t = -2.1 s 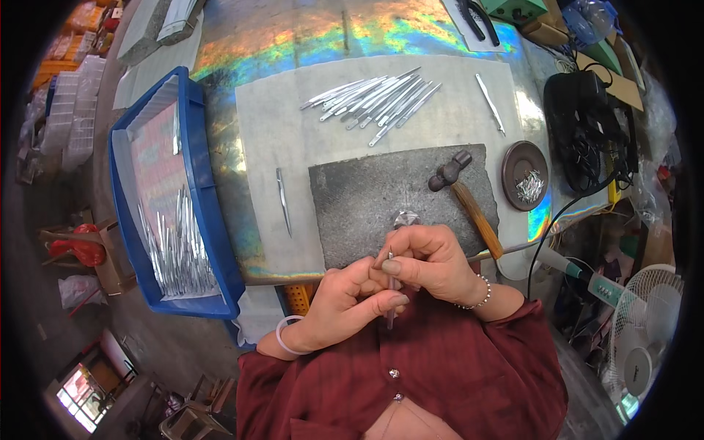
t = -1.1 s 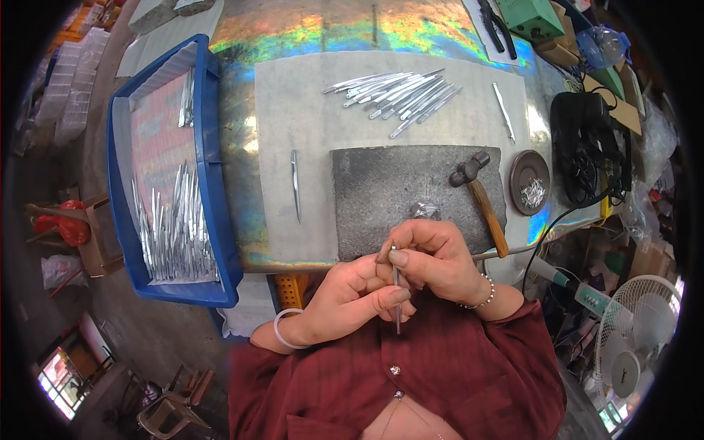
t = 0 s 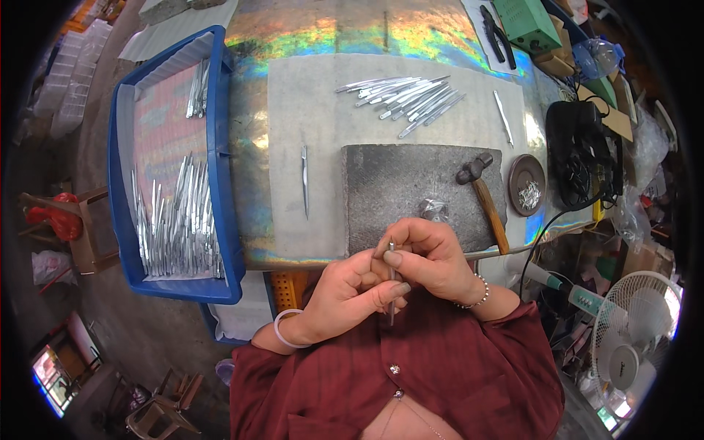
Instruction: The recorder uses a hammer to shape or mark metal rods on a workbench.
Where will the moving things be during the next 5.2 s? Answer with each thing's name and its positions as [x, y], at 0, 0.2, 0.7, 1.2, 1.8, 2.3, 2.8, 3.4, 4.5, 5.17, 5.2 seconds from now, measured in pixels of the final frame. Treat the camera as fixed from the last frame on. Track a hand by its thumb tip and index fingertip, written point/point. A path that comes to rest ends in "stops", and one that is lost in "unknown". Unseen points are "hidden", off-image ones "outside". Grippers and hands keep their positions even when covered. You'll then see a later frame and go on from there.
ball-peen hammer with wooden handle: [483, 196] [483, 196] [483, 196] [483, 196] [483, 196] [483, 196] [483, 196] [497, 189] [477, 213] [538, 191] [535, 191]
slim silver metal rod: [392, 284] [378, 252] [274, 226] [301, 188] [301, 177] stops
slim silver metal rod: hidden hidden hidden hidden hidden hidden hidden hidden [363, 82] [350, 194] [349, 200]
left hand: [395, 285]/[398, 275] [360, 264]/[364, 251] [256, 192]/[266, 186] [305, 162]/[292, 155] [315, 227]/[304, 209] [307, 224]/[300, 215] [313, 218]/[305, 211] [332, 227]/[322, 226] [360, 90]/[348, 85] [347, 210]/[343, 197] [348, 220]/[344, 206]
right hand: [390, 256]/[381, 256] [402, 242]/[394, 235] outside [402, 349]/[380, 322] [377, 321]/[366, 308] [369, 318]/[362, 305] [380, 319]/[372, 304] [500, 201]/[503, 175] [478, 220]/[481, 211] [535, 196]/[534, 192] [533, 196]/[533, 192]

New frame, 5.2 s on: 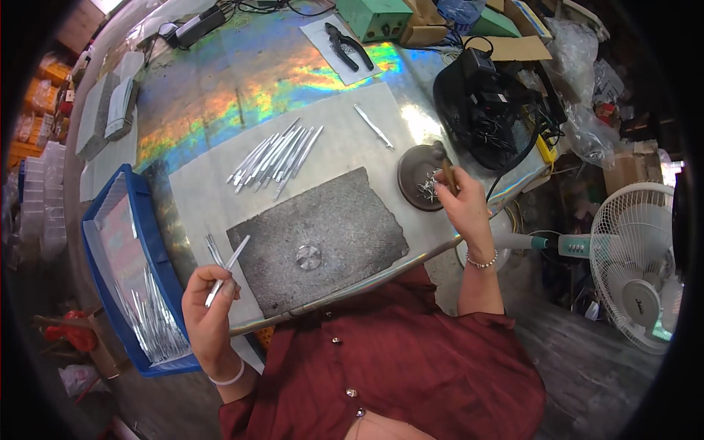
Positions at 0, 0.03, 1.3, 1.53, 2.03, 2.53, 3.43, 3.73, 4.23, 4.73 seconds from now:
ball-peen hammer with wooden handle: [448, 174] [445, 175] [451, 164] [440, 173] [322, 273] [319, 269] [317, 257] [316, 251] [347, 236] [344, 239]
slim silver metal rod: [228, 269] [230, 274] [264, 293] [260, 294] [255, 282] [249, 289] [229, 291] [233, 290] [273, 264] [282, 271]
tiny metal pin: hidden hidden hidden [422, 200] [301, 301] [296, 301] [272, 296] [277, 296] hidden hidden
left hand: [230, 282]/[224, 274] [235, 289]/[229, 279] [279, 287]/[278, 279] [277, 285]/[276, 278] [266, 289]/[279, 284] [268, 298]/[275, 294] [251, 294]/[255, 288] [257, 293]/[261, 289] [297, 267]/[299, 265] [300, 269]/[299, 267]
right hand: [440, 182]/[440, 178] [440, 183]/[440, 178] [435, 172]/[435, 164] [422, 183]/[421, 177] [311, 302]/[302, 293] [305, 300]/[299, 288] [313, 281]/[307, 244] [317, 272]/[309, 239] [341, 255]/[337, 232] [341, 254]/[328, 227]

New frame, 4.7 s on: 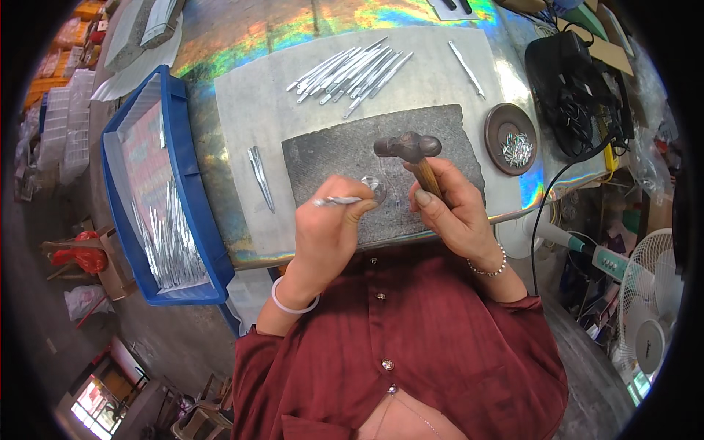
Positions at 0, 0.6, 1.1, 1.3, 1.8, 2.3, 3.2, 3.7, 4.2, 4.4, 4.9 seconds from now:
ball-peen hammer with wooden handle: [425, 178] [395, 240] [454, 275] [449, 281] [588, 392] [465, 181] [431, 162] stops
slim silver metal rod: [344, 200] [368, 204] [389, 207] [388, 207] [385, 208] [292, 191] [291, 217] [317, 218] [340, 216] [343, 229] [356, 246]
silver compass leg with small screw: [465, 68] [465, 68] [465, 68] [465, 68] [465, 68] [465, 68] [460, 52] [457, 44] [456, 189] [416, 262] [379, 264]
left hand: [367, 202]/[367, 199] [373, 216]/[376, 206] [373, 205]/[380, 200] [374, 206]/[380, 201] [366, 206]/[380, 201] [336, 207]/[345, 201] [303, 216]/[309, 200] [317, 222]/[333, 209] [339, 225]/[340, 188] [339, 240]/[348, 207] [351, 254]/[355, 235]
right hand: [420, 195]/[410, 161] [403, 246]/[390, 223] [467, 275]/[452, 234] [468, 280]/[452, 245] [529, 362]/[549, 325] [472, 209]/[466, 160] [455, 73]/[452, 58] [465, 61]/[467, 52] [452, 191]/[448, 177] [410, 249]/[405, 243] [380, 258]/[381, 248]

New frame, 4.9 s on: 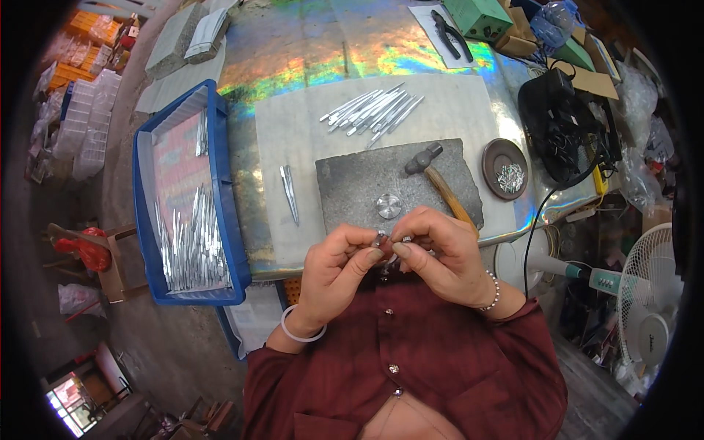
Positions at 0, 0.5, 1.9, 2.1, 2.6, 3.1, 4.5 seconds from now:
slim silver metal rod: [377, 244] [390, 248] [412, 255] [411, 255] [411, 253] [407, 251] [405, 262]
silver compass leg with small screw: [398, 252] [402, 240] [418, 256] [417, 256] [417, 254] [413, 251] [411, 262]
left hand: [372, 250]/[376, 235] [388, 256]/[385, 247] [425, 241]/[414, 242] [423, 240]/[413, 245] [418, 234]/[414, 240] [411, 235]/[405, 240] [407, 244]/[399, 249]
right hand: [399, 248]/[400, 240] [395, 249]/[398, 239] [422, 209]/[431, 220] [420, 209]/[429, 220] [416, 206]/[427, 217] [409, 205]/[420, 218] [404, 214]/[413, 226]

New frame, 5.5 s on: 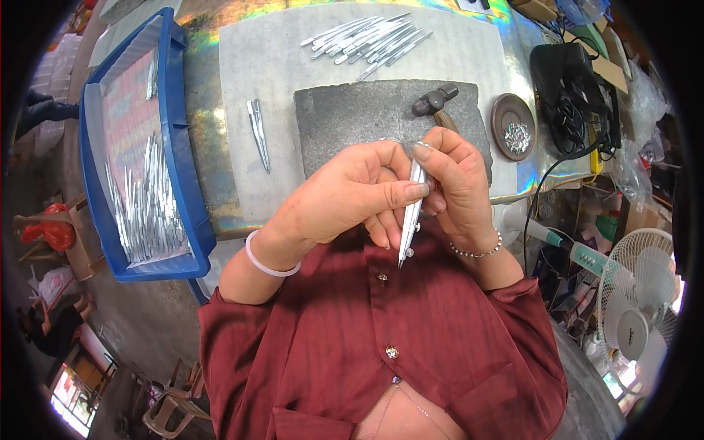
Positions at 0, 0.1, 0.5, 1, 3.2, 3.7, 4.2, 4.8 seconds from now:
slim silver metal rod: [409, 206] [411, 205] [432, 198] [366, 162] [403, 233] [404, 240] [400, 238] [393, 233]
silver compass leg with small screw: [417, 207] [418, 206] [438, 200] hidden [485, 56] stops
tiny metal pin: [399, 267] [401, 267] [418, 261] [402, 227] hidden hidden hidden hidden
left hand: [423, 183]/[409, 186] [424, 180]/[410, 184] [448, 177]/[430, 181] [360, 148]/[358, 135] [400, 242]/[403, 227] [407, 243]/[405, 229] [408, 240]/[400, 229] [390, 236]/[397, 228]
right hand: [421, 144]/[426, 160] [422, 143]/[428, 160] [447, 139]/[450, 156] [484, 35]/[486, 39] [401, 194]/[400, 198] [410, 195]/[393, 199] [405, 192]/[388, 197] [389, 196]/[388, 197]

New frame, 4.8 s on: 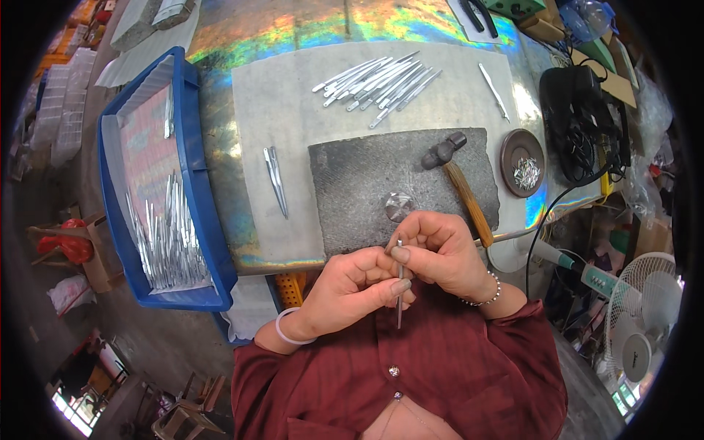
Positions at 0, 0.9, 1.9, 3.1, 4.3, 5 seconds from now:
slim silver metal rod: [400, 284] [314, 242] [241, 188] hidden [271, 198] [271, 198]
slim silver metal rod: hidden hidden hidden hidden [309, 60] [314, 227]
left hand: [398, 285]/[405, 278] [308, 239]/[325, 219] [250, 187]/[247, 181] [281, 131]/[280, 120] [308, 77]/[301, 73] [317, 232]/[308, 217]
right hand: [397, 251]/[396, 252] [381, 235]/[382, 229] [379, 273]/[378, 265] [385, 277]/[384, 267] [387, 293]/[389, 280] [475, 191]/[485, 168]

